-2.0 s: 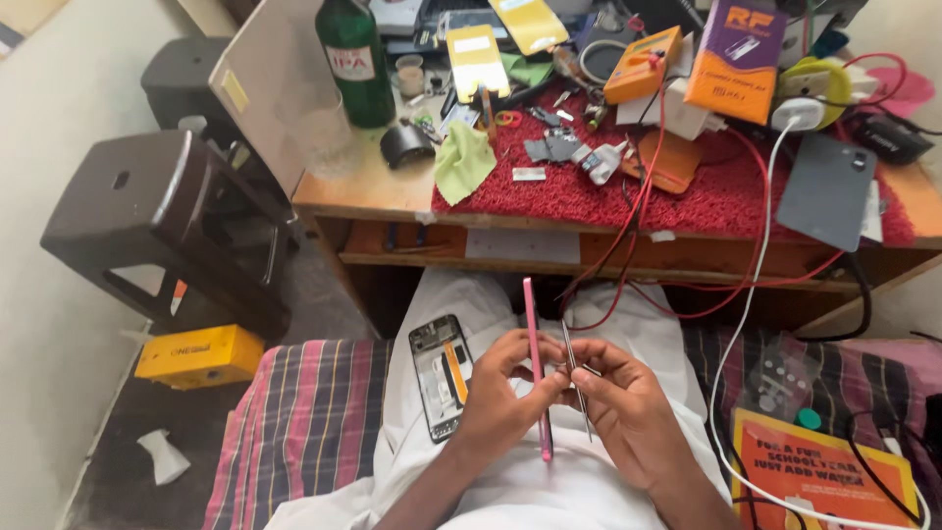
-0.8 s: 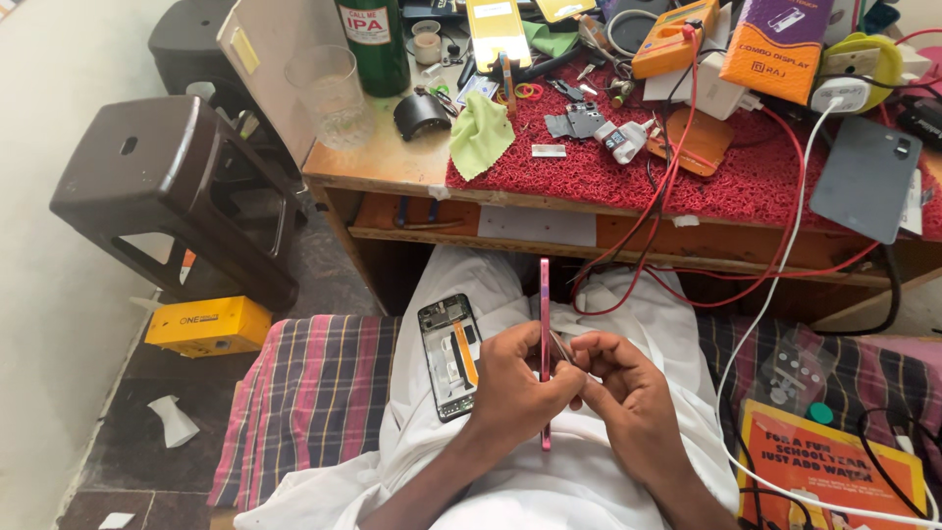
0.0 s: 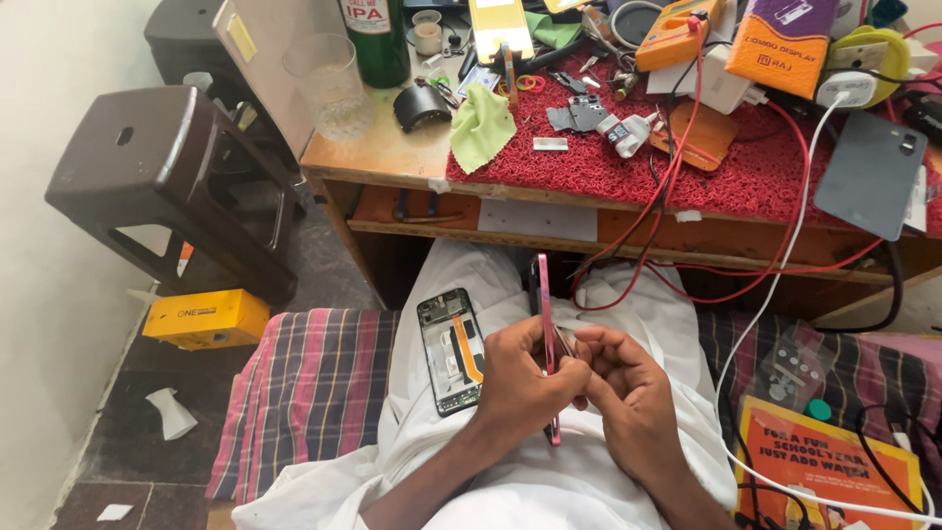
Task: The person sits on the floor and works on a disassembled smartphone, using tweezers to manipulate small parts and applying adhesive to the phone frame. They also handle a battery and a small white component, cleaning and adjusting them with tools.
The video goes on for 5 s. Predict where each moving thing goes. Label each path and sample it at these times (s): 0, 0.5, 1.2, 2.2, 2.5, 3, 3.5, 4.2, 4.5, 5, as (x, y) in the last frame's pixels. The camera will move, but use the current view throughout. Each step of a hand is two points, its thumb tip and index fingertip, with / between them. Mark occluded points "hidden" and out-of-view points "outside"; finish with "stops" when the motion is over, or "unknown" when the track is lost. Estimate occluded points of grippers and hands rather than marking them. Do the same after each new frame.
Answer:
pink phone frame: (548, 349) (534, 337) (533, 307) (509, 296) (501, 301) (493, 308) stops
metal tweezers: (567, 350) (565, 366) (549, 324) hidden hidden hidden hidden hidden hidden hidden
small silver razor blade: (551, 143) (551, 143) (545, 149) (533, 296) stops
left hand: (576, 356)/(573, 361) (559, 353)/(560, 349) (550, 319)/(555, 315) (538, 306)/(545, 288) (539, 302)/(542, 297) (536, 299)/(536, 310) (539, 302)/(541, 300) (532, 302)/(537, 296) (533, 305)/(542, 297) (536, 302)/(542, 304)
right hand: (577, 372)/(577, 338) (592, 314)/(588, 289) (557, 155)/(554, 152) (548, 303)/(545, 292) (545, 307)/(542, 294) (548, 304)/(544, 291) stops

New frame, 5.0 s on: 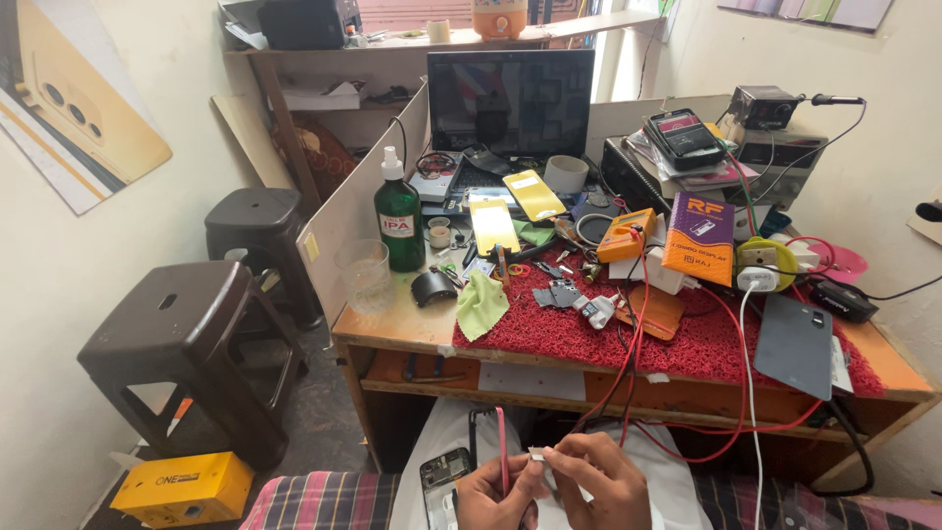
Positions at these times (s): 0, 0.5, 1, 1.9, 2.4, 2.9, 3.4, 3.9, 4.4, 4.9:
pink phone frame: (493, 477) (494, 483) (489, 486) (477, 490) (475, 486) (482, 483) (467, 482) (454, 484) (461, 479) (527, 482)
metal tweezers: hidden hidden hidden hidden hidden hidden hidden (514, 490) (533, 482) (560, 488)
small silver razor blade: (537, 455) (546, 444) (545, 446) (539, 452) (553, 432) (645, 330) (656, 336) stops
left hand: (536, 462)/(542, 464) (539, 466)/(544, 479) (531, 463)/(540, 466) (531, 465)/(539, 469) (539, 470)/(545, 475) (539, 464)/(541, 474) (520, 453)/(522, 459) (499, 443)/(504, 450) (479, 443)/(499, 422) (511, 458)/(520, 441)
right hand: (553, 465)/(547, 451) (560, 460)/(557, 444) (558, 459)/(558, 444) (551, 464)/(548, 448) (566, 442)/(567, 430) (648, 343)/(650, 332) (537, 490)/(528, 481) (498, 505)/(491, 467) (509, 503)/(503, 494) (533, 520)/(529, 506)

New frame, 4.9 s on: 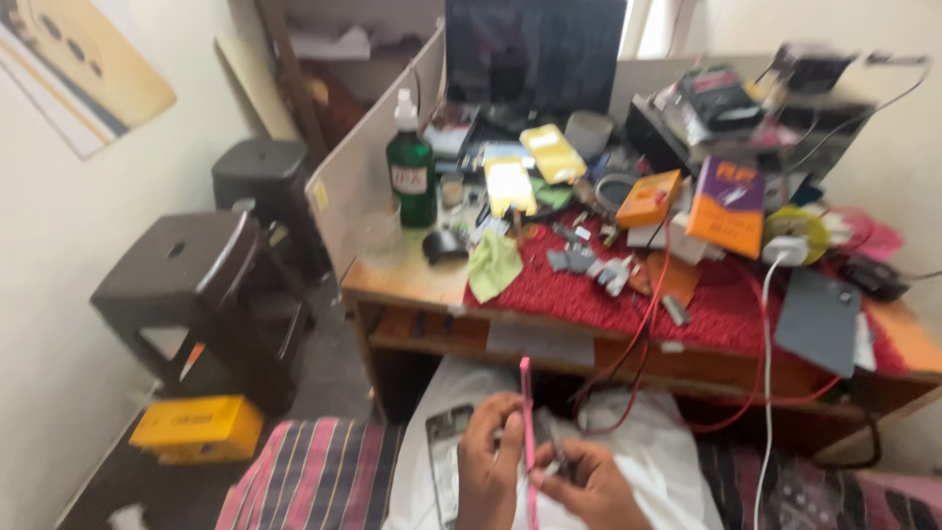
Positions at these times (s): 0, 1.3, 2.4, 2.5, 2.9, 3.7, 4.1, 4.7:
pink phone frame: (528, 442) (541, 496) (529, 478) (528, 477) (530, 477) (527, 479) (534, 492) (527, 508)
metal tweezers: (559, 449) (603, 423) outside outside outside (569, 508) (525, 484) (531, 502)
left hand: (514, 418)/(523, 403) (462, 420)/(524, 377) (451, 402)/(505, 379) (449, 404)/(501, 382) (448, 406)/(499, 386) (452, 405)/(501, 381) stops
right hand: (531, 477)/(528, 464) (603, 435)/(599, 402) outside outside outside outside/(550, 492) (544, 492)/(500, 448) outside/(529, 492)

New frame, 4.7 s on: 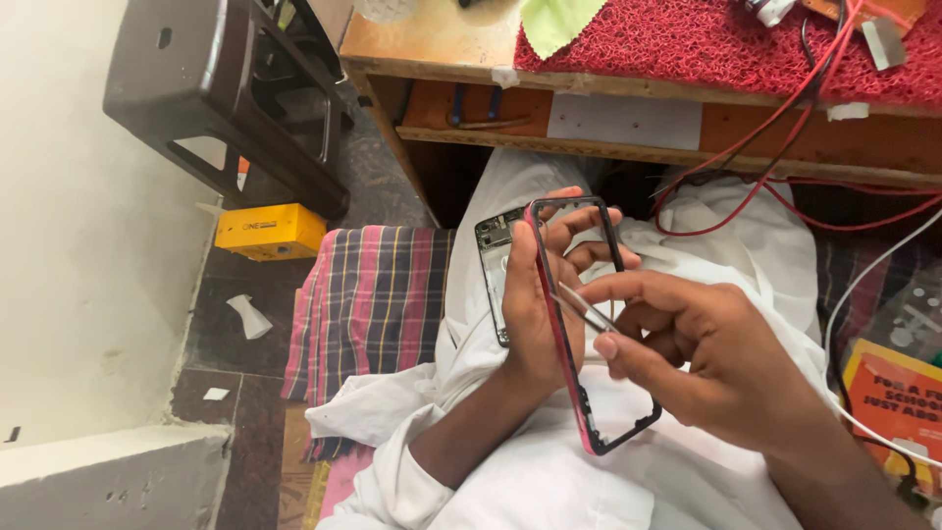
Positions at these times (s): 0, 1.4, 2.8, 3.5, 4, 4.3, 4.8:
pink phone frame: (592, 324) (612, 395) (609, 352) (584, 345) (583, 351) stops
metal tweezers: (596, 317) (705, 272) (616, 363) (607, 376) (598, 378) (597, 379) (590, 389)
left hand: (509, 222)/(576, 190) (589, 248)/(682, 282) (516, 239)/(599, 212) (493, 251)/(563, 210) (495, 271)/(551, 228) (492, 268)/(563, 223) (496, 283)/(582, 240)
right hand: (612, 352)/(594, 307) (642, 302)/(633, 264) (622, 394)/(606, 353) (612, 403)/(597, 376) (592, 402)/(579, 382) (591, 403)/(583, 377) (586, 413)/(581, 404)

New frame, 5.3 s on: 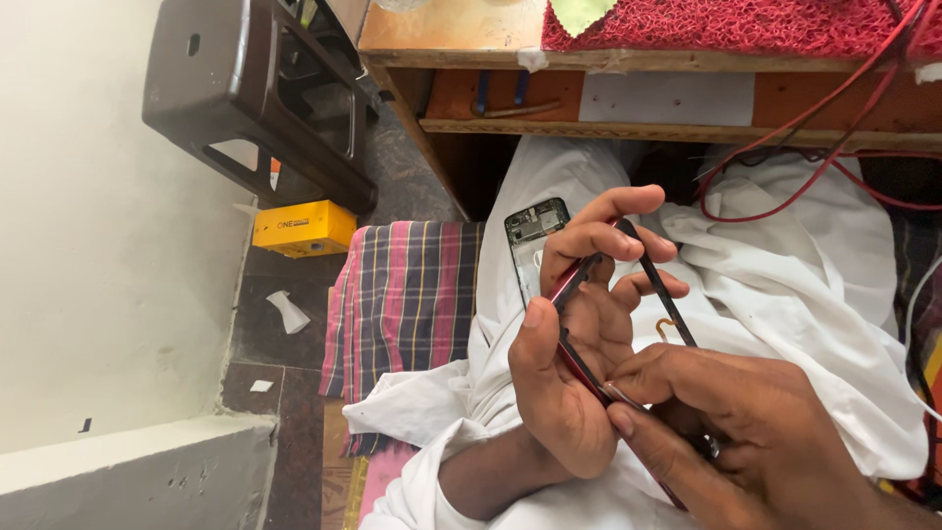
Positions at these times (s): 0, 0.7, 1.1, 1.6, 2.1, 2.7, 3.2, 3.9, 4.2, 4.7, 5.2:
pink phone frame: (630, 361) (634, 366) (634, 366) (630, 363) (657, 373) (643, 378) (612, 348) (629, 288) (630, 313) (779, 12) outside
metal tweezers: (629, 399) (624, 401) (622, 402) (621, 395) (692, 417) (672, 370) (644, 351) hidden hidden hidden outside
disassembled phone chassis: (530, 258) (530, 258) (530, 258) (530, 258) (530, 258) (530, 258) (530, 258) (530, 258) (530, 258) (530, 258) (559, 286)
right hand: (626, 425)/(624, 411) (622, 428)/(622, 404) (622, 428)/(622, 404) (620, 417)/(622, 401) (653, 428)/(631, 382) (629, 379)/(622, 356) (605, 348)/(609, 347) (645, 285)/(651, 277) (640, 279)/(648, 276) (749, 55)/(742, 57) outside

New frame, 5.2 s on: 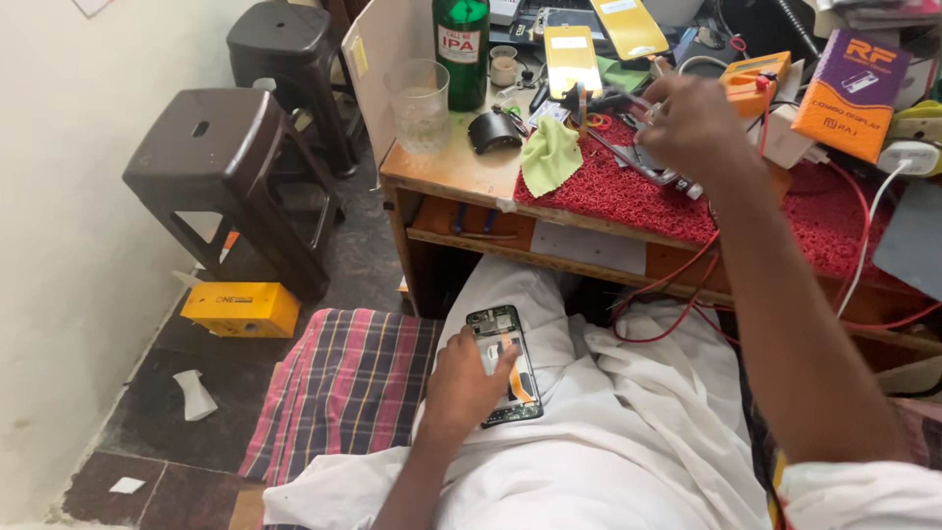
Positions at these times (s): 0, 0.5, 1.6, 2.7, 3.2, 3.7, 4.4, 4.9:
metal tweezers: (655, 106) (650, 212) (818, 241) (861, 267) stops
white glue tube: (685, 176) (685, 176) (685, 176) (612, 307) (581, 336) (585, 324) (584, 335) (616, 346)
left hand: (520, 352)/(471, 331) (519, 360)/(479, 319) (460, 316)/(521, 311) (591, 325)/(599, 313) (559, 335)/(579, 337) (569, 331)/(588, 338) (565, 335)/(579, 351) (589, 367)/(594, 347)
right hand: (630, 141)/(637, 112) (660, 234)/(632, 193) (767, 226)/(789, 192) (613, 337)/(631, 321) (579, 361)/(590, 355) (580, 348)/(586, 345) (586, 371)/(592, 349) (608, 383)/(622, 366)

